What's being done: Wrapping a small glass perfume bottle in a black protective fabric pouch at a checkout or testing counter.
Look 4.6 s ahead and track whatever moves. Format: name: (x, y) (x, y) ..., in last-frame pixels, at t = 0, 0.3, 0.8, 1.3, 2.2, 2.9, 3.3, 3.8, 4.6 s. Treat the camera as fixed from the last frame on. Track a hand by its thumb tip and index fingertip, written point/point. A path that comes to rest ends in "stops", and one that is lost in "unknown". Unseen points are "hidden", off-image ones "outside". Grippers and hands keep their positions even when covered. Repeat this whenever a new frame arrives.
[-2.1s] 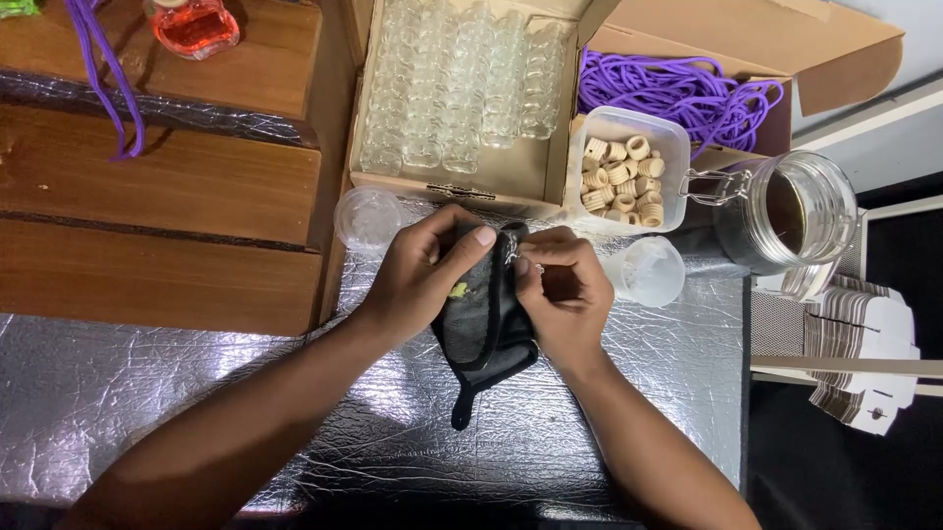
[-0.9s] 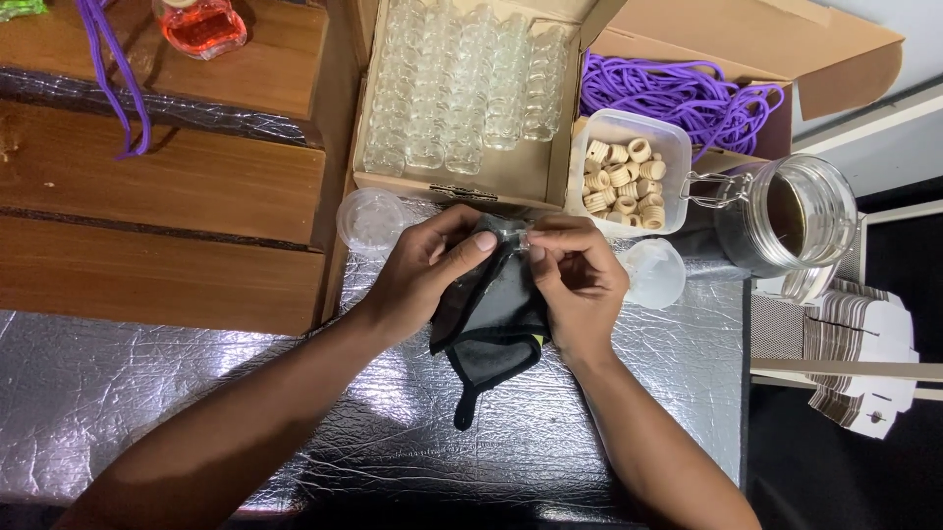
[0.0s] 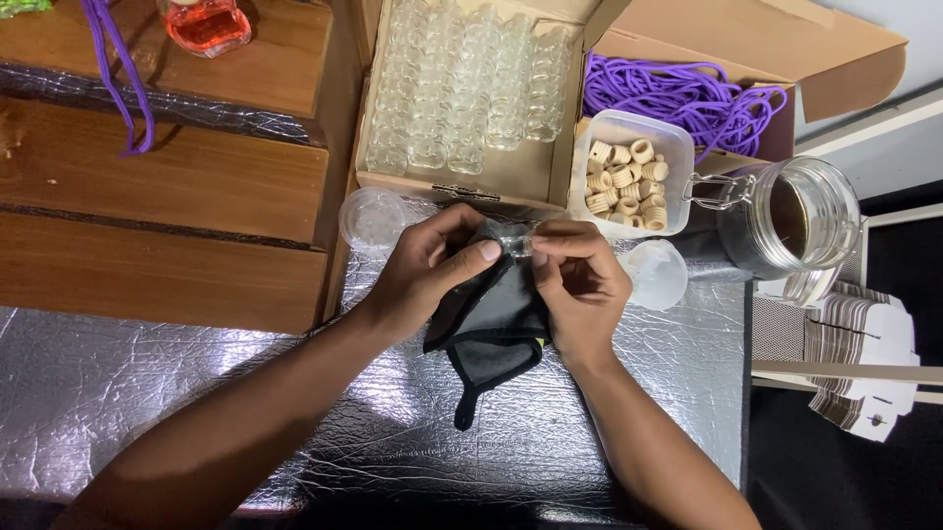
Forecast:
small clear glass bottle: (517, 244) (515, 250) (507, 258) stops
left hand: (502, 244)/(504, 247) (505, 252)/(509, 250) (495, 265)/(506, 241) (492, 267)/(502, 250) (493, 273)/(504, 244) (494, 263)/(500, 249) (495, 262)/(498, 260) (496, 264)/(499, 253) (491, 270)/(504, 249)

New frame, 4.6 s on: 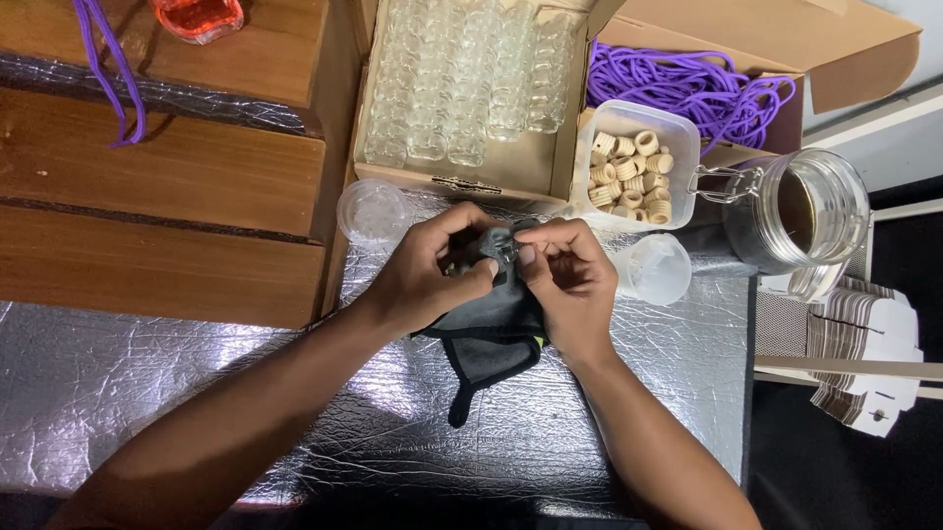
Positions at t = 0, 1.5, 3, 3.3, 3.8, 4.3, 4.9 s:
small clear glass bottle: (505, 253) (507, 253) (504, 257) (508, 254) (505, 256) (526, 245) (527, 251)
left hand: (492, 264)/(506, 242) (498, 261)/(510, 253) (499, 259)/(508, 247) (500, 258)/(506, 252) (497, 261)/(504, 254) (511, 249)/(516, 229) (507, 253)/(508, 230)
right hand: (524, 246)/(524, 233) (522, 249)/(521, 236) (521, 252)/(520, 238) (522, 249)/(522, 238) (520, 251)/(520, 238) (544, 244)/(541, 227) (544, 244)/(532, 228)

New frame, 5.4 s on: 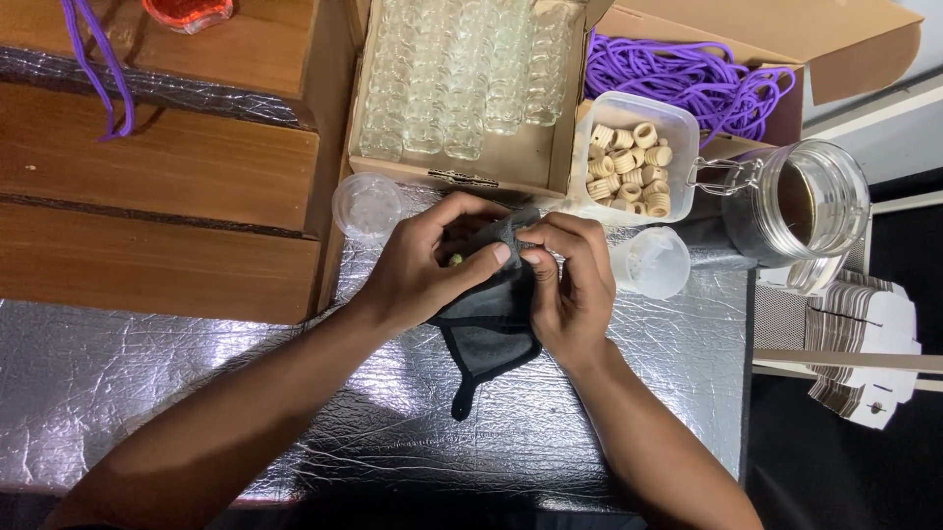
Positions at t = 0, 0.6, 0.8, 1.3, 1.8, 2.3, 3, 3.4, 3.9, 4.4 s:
small clear glass bottle: (526, 249) (516, 257) (515, 257) (512, 255) (511, 255) (507, 256) (510, 250) (509, 250) (514, 246) (525, 247)
left hand: (505, 252)/(509, 215) (494, 257)/(509, 227) (497, 250)/(506, 236) (493, 252)/(501, 239) (491, 250)/(502, 242) (487, 243)/(485, 259) (494, 245)/(500, 247) (494, 238)/(500, 252) (491, 247)/(500, 249) (496, 251)/(502, 245)
right hand: (538, 245)/(524, 232) (515, 249)/(508, 238) (512, 251)/(504, 239) (508, 248)/(504, 237) (510, 248)/(506, 234) (507, 251)/(498, 240) (520, 245)/(512, 231) (514, 249)/(509, 235) (525, 245)/(520, 230) (528, 241)/(523, 226)

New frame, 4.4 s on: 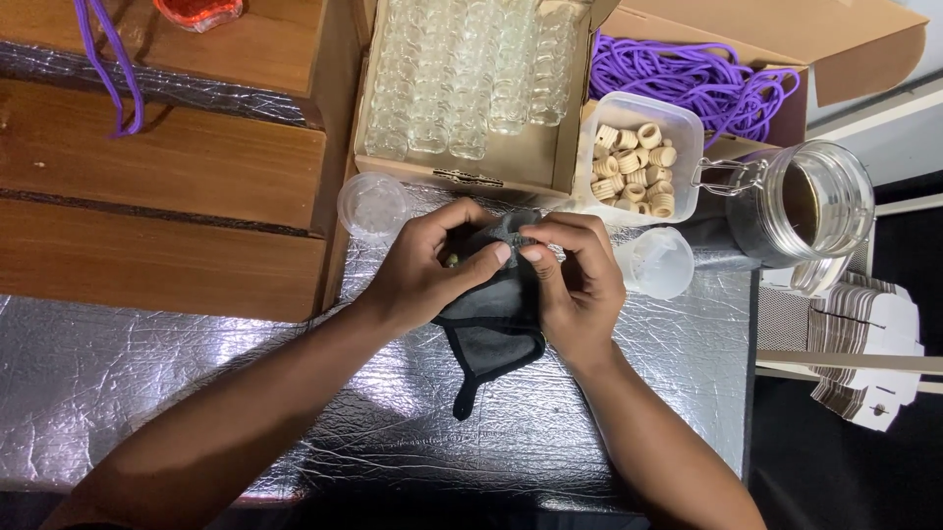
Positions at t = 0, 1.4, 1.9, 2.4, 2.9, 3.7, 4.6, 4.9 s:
dark gray cloth with black trim: (491, 305) (489, 305) (494, 299) (495, 296) (495, 293) (498, 297) (498, 287) (504, 273)
small clear glass bottle: (530, 246) (518, 255) (529, 241) (524, 229) (523, 239) (529, 244) (529, 234) (535, 216)
left hand: (501, 250)/(507, 244) (498, 251)/(503, 246) (511, 239)/(519, 233) (507, 236)/(511, 205) (500, 231)/(502, 226) (514, 248)/(516, 236) (508, 216)/(515, 242) (518, 218)/(533, 207)
right hand: (534, 240)/(529, 225) (523, 252)/(517, 239) (554, 244)/(547, 231) (552, 230)/(545, 211) (541, 240)/(540, 236) (548, 235)/(551, 238) (547, 237)/(547, 239) (558, 215)/(556, 214)

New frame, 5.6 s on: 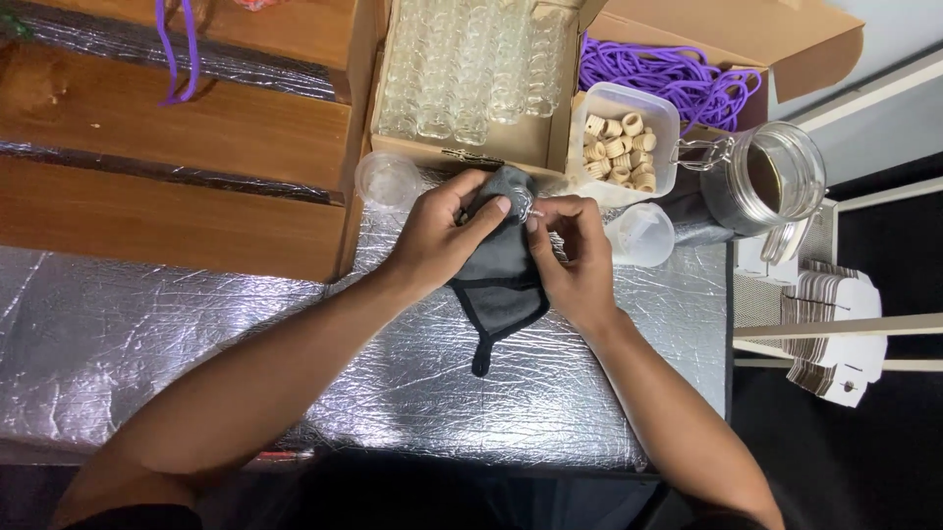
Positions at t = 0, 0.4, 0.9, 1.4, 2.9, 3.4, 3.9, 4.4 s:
dark gray cloth with black trim: (498, 262) (489, 249) (490, 248) (507, 301) (513, 292) (516, 300) (519, 319) (519, 327)
small clear glass bottle: (526, 208) (521, 197) (522, 193) (534, 243) (539, 234) (541, 242) (543, 260) (544, 271)
left hand: (509, 197)/(516, 193) (503, 189)/(510, 176) (500, 186)/(509, 176) (514, 237)/(520, 242) (521, 226)/(534, 209) (524, 231)/(537, 225) (530, 256)/(541, 250) (520, 260)/(526, 266)
right hand: (532, 222)/(538, 205) (527, 209)/(536, 191) (527, 204)/(534, 186) (543, 258)/(547, 234) (549, 238)/(549, 223) (552, 252)/(553, 234) (555, 273)/(555, 253) (553, 283)/(554, 262)

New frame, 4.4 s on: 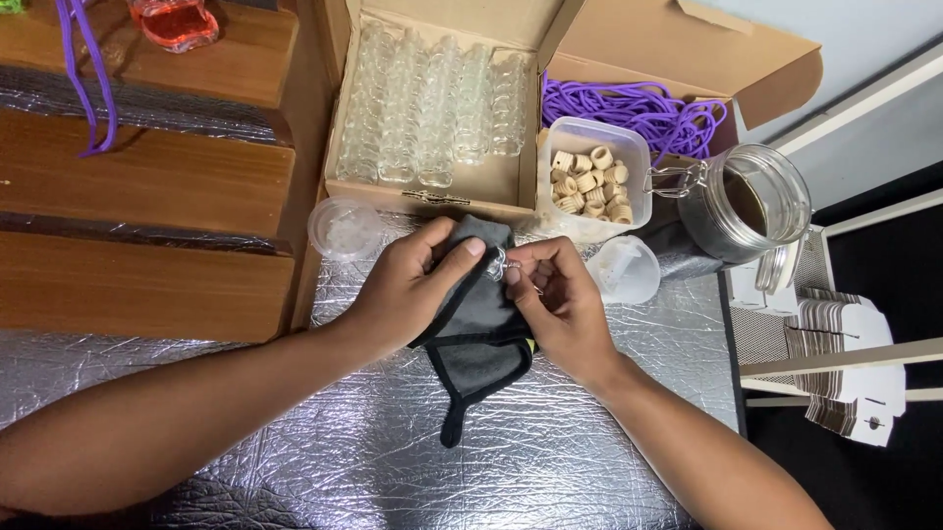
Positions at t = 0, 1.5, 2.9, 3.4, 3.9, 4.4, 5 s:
dark gray cloth with black trim: (476, 319) (478, 336) stops
small clear glass bottle: (501, 265) (504, 284) (498, 288) (505, 285) (505, 286) stops
left hand: (473, 250)/(480, 258) (487, 291)/(492, 274) (475, 296)/(492, 277) (478, 280)/(490, 277) (492, 303)/(501, 279) (484, 302)/(494, 280) (482, 294)/(496, 278)
right hand: (511, 276)/(511, 255) (509, 293)/(505, 269) stops

